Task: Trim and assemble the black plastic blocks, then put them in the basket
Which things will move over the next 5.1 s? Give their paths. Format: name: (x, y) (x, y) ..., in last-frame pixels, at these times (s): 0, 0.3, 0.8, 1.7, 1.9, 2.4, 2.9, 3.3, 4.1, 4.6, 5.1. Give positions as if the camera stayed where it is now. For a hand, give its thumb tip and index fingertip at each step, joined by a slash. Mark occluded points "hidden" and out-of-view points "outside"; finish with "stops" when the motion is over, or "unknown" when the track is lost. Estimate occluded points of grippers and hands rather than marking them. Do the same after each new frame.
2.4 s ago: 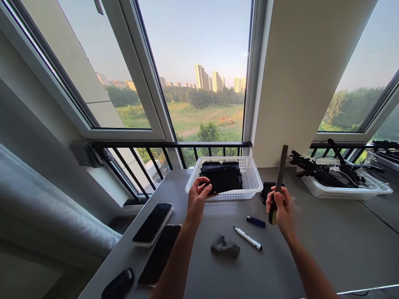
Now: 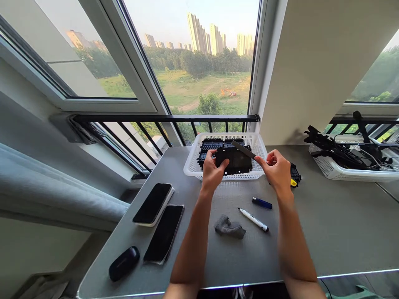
black rectangular plastic block: (234, 161) (236, 161) (231, 160) (233, 161) (229, 160) (230, 161) (229, 161) (229, 159) (235, 161) (234, 162) (241, 166)
flat metal file with yellow-black handle: (263, 163) (255, 165) (261, 161) (254, 164) (267, 161) (264, 162) (268, 161) (265, 161) (252, 164) (256, 163) (266, 156)
left hand: (230, 160)/(221, 153) (232, 160)/(222, 154) (228, 159)/(217, 153) (229, 160)/(218, 154) (226, 160)/(215, 153) (228, 160)/(217, 154) (226, 159)/(216, 153) (226, 159)/(215, 153) (231, 160)/(221, 152) (232, 161)/(221, 152) (237, 165)/(228, 155)
right hand: (254, 158)/(266, 164) (249, 159)/(260, 166) (255, 156)/(262, 164) (250, 159)/(258, 168) (259, 156)/(266, 166) (257, 157)/(265, 168) (260, 155)/(267, 165) (258, 155)/(265, 166) (248, 159)/(257, 168) (252, 156)/(259, 166) (247, 158)/(263, 152)

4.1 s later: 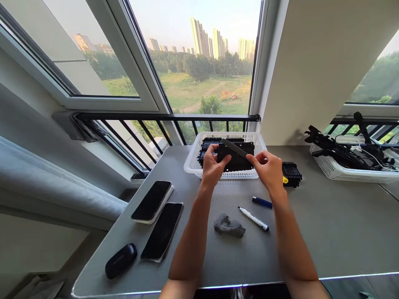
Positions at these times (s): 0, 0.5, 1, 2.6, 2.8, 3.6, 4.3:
flat metal file with yellow-black handle: (253, 160) (257, 159) (267, 152) (262, 155) (259, 157) (245, 165) (244, 164)
left hand: (232, 156)/(222, 149) (233, 156)/(222, 149) (238, 161)/(229, 151) (239, 159)/(233, 150) (233, 155)/(227, 148) (237, 158)/(228, 151) (233, 157)/(228, 151)
right hand: (249, 155)/(258, 165) (253, 153)/(260, 163) (248, 154)/(264, 149) (259, 150)/(253, 152) unknown

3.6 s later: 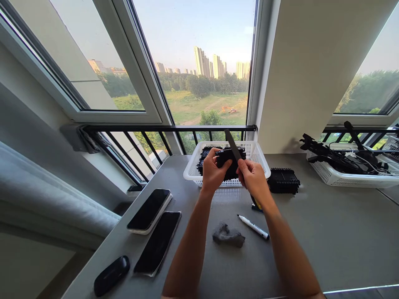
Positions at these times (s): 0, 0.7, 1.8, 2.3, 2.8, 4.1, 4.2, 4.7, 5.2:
flat metal file with yellow-black handle: (242, 167) (241, 167) (239, 169) (240, 169) (250, 169) (252, 167) (253, 167) (258, 164) (260, 164)
left hand: (234, 161)/(225, 155) (230, 161)/(225, 155) (231, 161)/(223, 155) (229, 160)/(222, 154) (220, 154)/(207, 152) (230, 159)/(221, 153) (230, 159)/(221, 153) stops
right hand: (238, 159)/(238, 174) (237, 160)/(239, 176) (234, 163)/(236, 179) (239, 162)/(241, 178) (238, 165)/(241, 172) (242, 161)/(252, 169) (242, 160)/(252, 168) (251, 157)/(261, 166) (253, 156)/(262, 166)

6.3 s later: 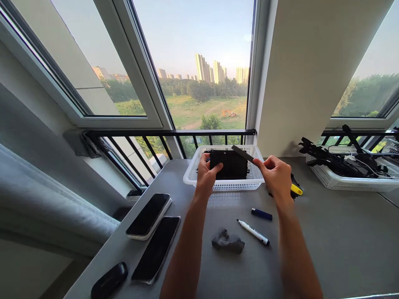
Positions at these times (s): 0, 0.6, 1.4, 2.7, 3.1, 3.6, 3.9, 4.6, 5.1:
black rectangular plastic block: (229, 164) (230, 165) (240, 169) (230, 159) (236, 176) (230, 172) (230, 172) stops
flat metal file with yellow-black handle: (266, 169) (269, 169) (262, 161) (257, 167) (264, 165) (245, 173) (247, 173) (247, 173) (254, 172)
left hand: (226, 164)/(216, 158) (227, 164)/(218, 159) (236, 167)/(228, 161) unknown
right hand: (254, 160)/(262, 171) (257, 157)/(265, 169) (248, 159)/(262, 156) (245, 164)/(246, 160) (248, 162)/(250, 158) (238, 164)/(241, 177) (242, 162)/(243, 174) (240, 163)/(243, 174) (246, 161)/(247, 172)

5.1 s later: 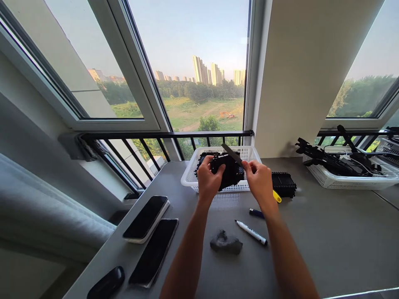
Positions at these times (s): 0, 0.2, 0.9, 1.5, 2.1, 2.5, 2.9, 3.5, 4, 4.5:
black rectangular plastic block: (227, 170) (224, 167) (236, 160) (237, 164) (230, 156) (229, 155) (226, 155) (221, 159) (221, 159) (225, 162)
flat metal file with yellow-black handle: (251, 173) (259, 168) (265, 170) (260, 166) (255, 172) (251, 174) (252, 175) (263, 170) (267, 171) (262, 171)
left hand: (226, 165)/(219, 160) (223, 162)/(216, 159) (220, 158)/(225, 158) (232, 161)/(228, 157) (213, 155)/(217, 151) (220, 158)/(216, 155) (220, 159)/(214, 156) (216, 158)/(208, 155) (218, 159)/(209, 155) (220, 160)/(212, 155)
right hand: (242, 162)/(244, 173) (256, 155)/(251, 165) (250, 162)/(252, 155) (245, 163)/(251, 160) (246, 164)/(255, 178) (237, 167)/(245, 178) (237, 167)/(246, 178) (252, 163)/(259, 174) stops

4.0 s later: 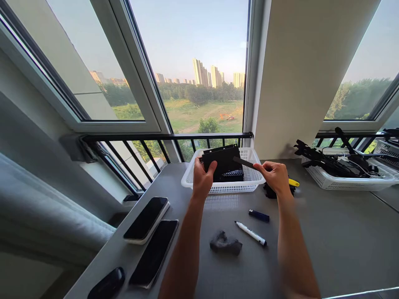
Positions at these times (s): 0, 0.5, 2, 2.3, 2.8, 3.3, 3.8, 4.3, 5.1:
black rectangular plastic block: (221, 160) (225, 163) (228, 168) (226, 170) (224, 170) (223, 171) (227, 171) (229, 172) (230, 173)
flat metal file with yellow-black handle: (266, 172) (261, 172) (246, 180) (244, 180) (252, 177) (262, 179) (262, 178) (263, 180) (264, 181)
left hand: (218, 160)/(210, 157) (220, 161)/(213, 157) (237, 177)/(220, 150) (233, 176)/(215, 158) (222, 172)/(208, 164) (223, 172)/(208, 166) (226, 172)/(214, 166) (231, 173)/(217, 166) (231, 174)/(217, 166)
right hand: (254, 165)/(261, 175) (252, 166)/(260, 177) (233, 177)/(229, 167) (234, 179)/(231, 173) (242, 171)/(248, 180) (246, 175)/(253, 182) (250, 174)/(256, 180) (251, 176)/(258, 182) (254, 177)/(262, 184)

